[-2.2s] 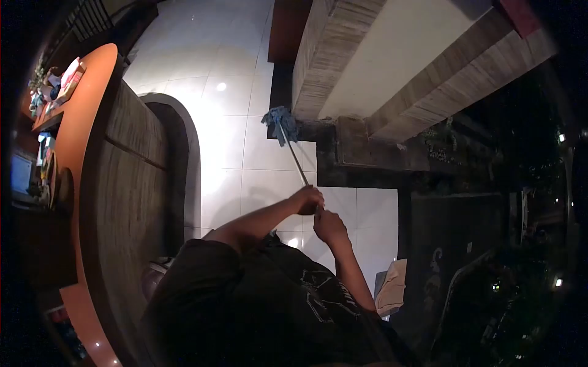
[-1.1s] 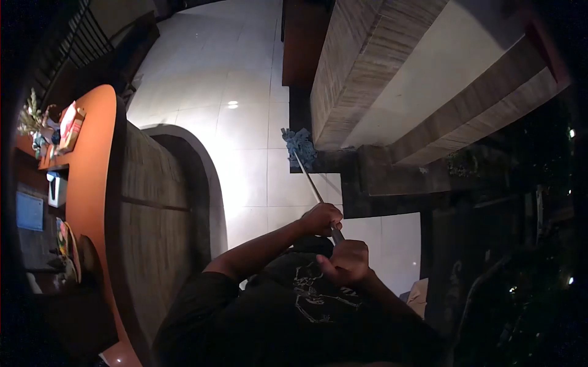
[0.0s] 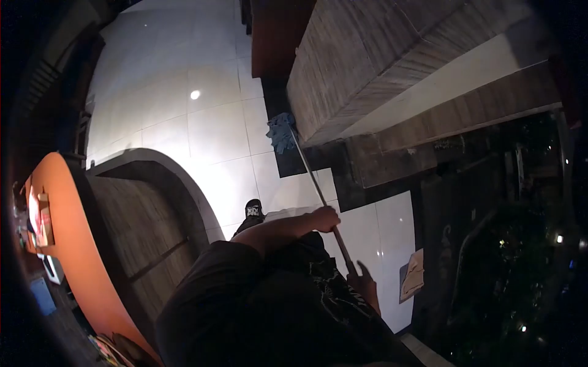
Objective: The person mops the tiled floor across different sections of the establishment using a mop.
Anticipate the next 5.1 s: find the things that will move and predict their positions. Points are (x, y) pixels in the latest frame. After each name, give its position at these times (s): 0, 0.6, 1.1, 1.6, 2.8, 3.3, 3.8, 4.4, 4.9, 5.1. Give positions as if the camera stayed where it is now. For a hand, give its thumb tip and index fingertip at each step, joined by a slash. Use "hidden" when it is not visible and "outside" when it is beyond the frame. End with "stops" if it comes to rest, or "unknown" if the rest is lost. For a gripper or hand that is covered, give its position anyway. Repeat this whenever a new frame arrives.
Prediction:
long-handled mop with blue cloth head: (310, 172) (303, 174) (283, 131) (300, 165) (290, 190) (280, 147) (292, 191) (280, 145) (305, 201) (303, 197)
left hand: (330, 229)/(330, 225) (316, 225)/(317, 222) (295, 179)/(296, 172) (327, 244)/(328, 236) (308, 263)/(311, 260) (295, 201)/(298, 198) (313, 265)/(316, 262) (293, 200)/(295, 198) (313, 267)/(315, 261) (313, 256)/(314, 250)
right hand: (349, 275)/(353, 264) (334, 271)/(337, 263) (300, 202)/(305, 194) (345, 266)/(346, 263) (325, 293)/(329, 285) (307, 228)/(309, 225) (330, 295)/(334, 292) (302, 228)/(306, 224) (327, 297)/(332, 291) (322, 287)/(329, 279)

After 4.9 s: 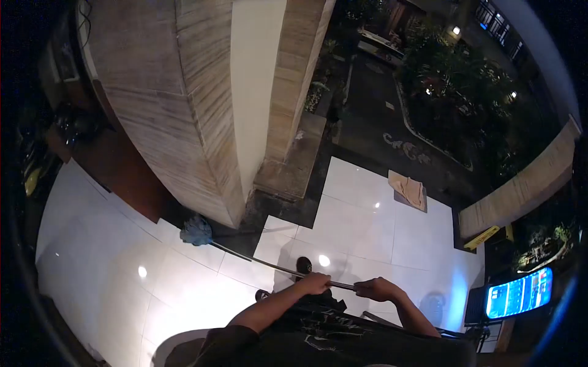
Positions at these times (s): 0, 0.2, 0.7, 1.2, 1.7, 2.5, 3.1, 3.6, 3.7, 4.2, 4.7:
long-handled mop with blue cloth head: (266, 264) (262, 263) (211, 265) (224, 274) (175, 276) (139, 259) (122, 207) (119, 206) (119, 208) (103, 204) (97, 211)
left hand: (330, 287)/(326, 283) (319, 283)/(315, 279) (263, 287)/(259, 285) (288, 285)/(280, 286) (228, 283)/(222, 288) (181, 260)/(180, 266) (159, 254)/(147, 249) (153, 214)/(152, 223) (154, 221)/(153, 227) (136, 211)/(133, 216) (133, 221)/(131, 220)
right hand: (357, 294)/(356, 286) (346, 293)/(344, 284) (284, 304)/(279, 293) (307, 292)/(306, 289) (238, 313)/(232, 299) (186, 299)/(189, 294) (140, 226)/(145, 222) (135, 230)/(142, 223) (139, 238)/(144, 231) (117, 220)/(120, 216) (109, 229)/(112, 225)

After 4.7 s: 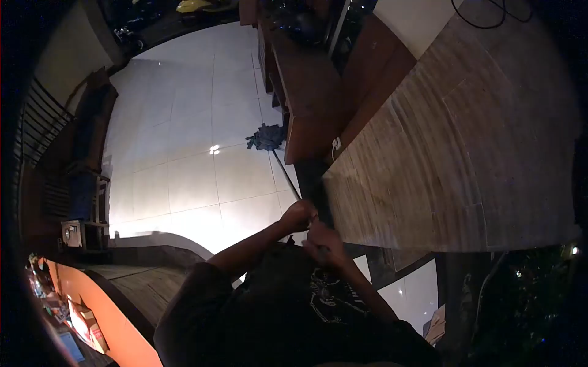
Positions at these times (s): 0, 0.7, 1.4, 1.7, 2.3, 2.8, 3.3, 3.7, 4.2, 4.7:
long-handled mop with blue cloth head: (287, 176) (288, 201) (295, 191) (303, 213) (284, 190) (245, 210) (246, 210) (245, 192) (238, 160) (242, 125)
left hand: (314, 222)/(314, 219) (321, 241)/(317, 235) (316, 233)/(315, 228) (335, 260)/(335, 254) (310, 228)/(309, 221) (250, 247)/(247, 245) (260, 295)/(260, 294) (265, 269)/(257, 271) (256, 229)/(251, 230) (248, 182)/(242, 184)
right hand: (306, 243)/(313, 244) (312, 275)/(321, 273) (315, 257)/(319, 256) (333, 284)/(336, 283) (305, 255)/(306, 252) (278, 235)/(271, 221) (241, 249)/(245, 245) (245, 223)/(249, 221) (242, 193)/(250, 191) (236, 163)/(243, 163)

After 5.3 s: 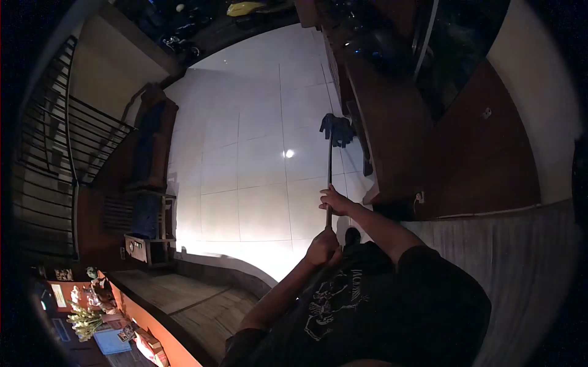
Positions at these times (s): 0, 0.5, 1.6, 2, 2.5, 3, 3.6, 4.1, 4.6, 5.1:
long-handled mop with blue cloth head: (330, 172) (317, 151) (288, 95) (293, 66) (294, 48) (275, 60) (294, 69) (281, 58) (277, 51) (284, 44)
left hand: (339, 248)/(334, 250) (325, 215)/(320, 218) (289, 140)/(287, 140) (296, 95)/(291, 97) (294, 69)/(291, 71) (254, 80)/(254, 88) (301, 100)/(298, 100) (278, 82)/(275, 88) (256, 68)/(258, 75) (279, 65)/(277, 66)
right hand: (320, 209)/(327, 206) (311, 185)/(317, 183) (284, 134)/(290, 129) (289, 97)/(295, 93) (288, 75)/(293, 73) (258, 95)/(266, 97) (298, 106)/(300, 102) (279, 98)/(278, 90) (264, 86)/(268, 83) (281, 77)/(280, 76)

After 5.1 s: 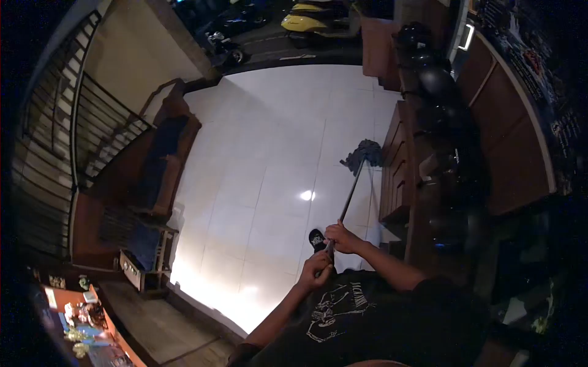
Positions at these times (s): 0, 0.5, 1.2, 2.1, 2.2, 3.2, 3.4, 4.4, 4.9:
long-handled mop with blue cloth head: (350, 195) (339, 152) (350, 108) (355, 58) (355, 61) (367, 74) (370, 71) (355, 58) (335, 34)
left hand: (331, 267)/(328, 268) (336, 208)/(330, 206) (341, 144)/(335, 143) (346, 65)/(341, 64) (348, 72)/(345, 70) (370, 109)/(376, 109) (373, 103)/(379, 102) (364, 82)/(367, 80) (333, 52)/(339, 43)
right hand: (328, 244)/(327, 241) (337, 181)/(338, 182) (342, 140)/(343, 138) (347, 77)/(349, 78) (348, 80)/(348, 79) (364, 96)/(371, 101) (369, 90)/(374, 89) (364, 70)/(367, 72) (338, 43)/(340, 45)

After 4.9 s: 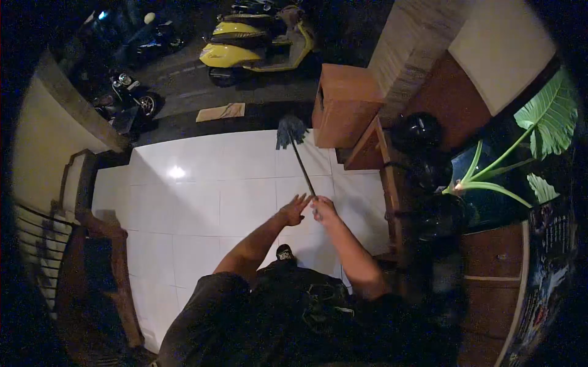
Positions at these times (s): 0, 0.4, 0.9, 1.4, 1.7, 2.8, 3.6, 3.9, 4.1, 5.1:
long-handled mop with blue cloth head: (302, 168) (297, 162) (325, 200) (321, 170) (340, 187) (360, 219) (350, 221) (358, 240) (333, 231) (298, 274)
left hand: (303, 220)/(311, 197) (306, 211)/(314, 192) (335, 246)/(345, 235) (313, 233)/(319, 218) (350, 238)/(361, 219) (370, 268)/(366, 257) (344, 264)/(346, 258) (363, 291)/(359, 283) (336, 285)/(336, 279) (293, 318)/(294, 315)
right hand: (311, 199)/(312, 198) (321, 218)/(320, 219) (356, 275)/(359, 269) (331, 213)/(335, 206) (363, 246)/(367, 237) (387, 285)/(391, 276) (358, 287)/(364, 274) (379, 309)/(384, 298) (343, 305)/(349, 300) (282, 352)/(297, 344)

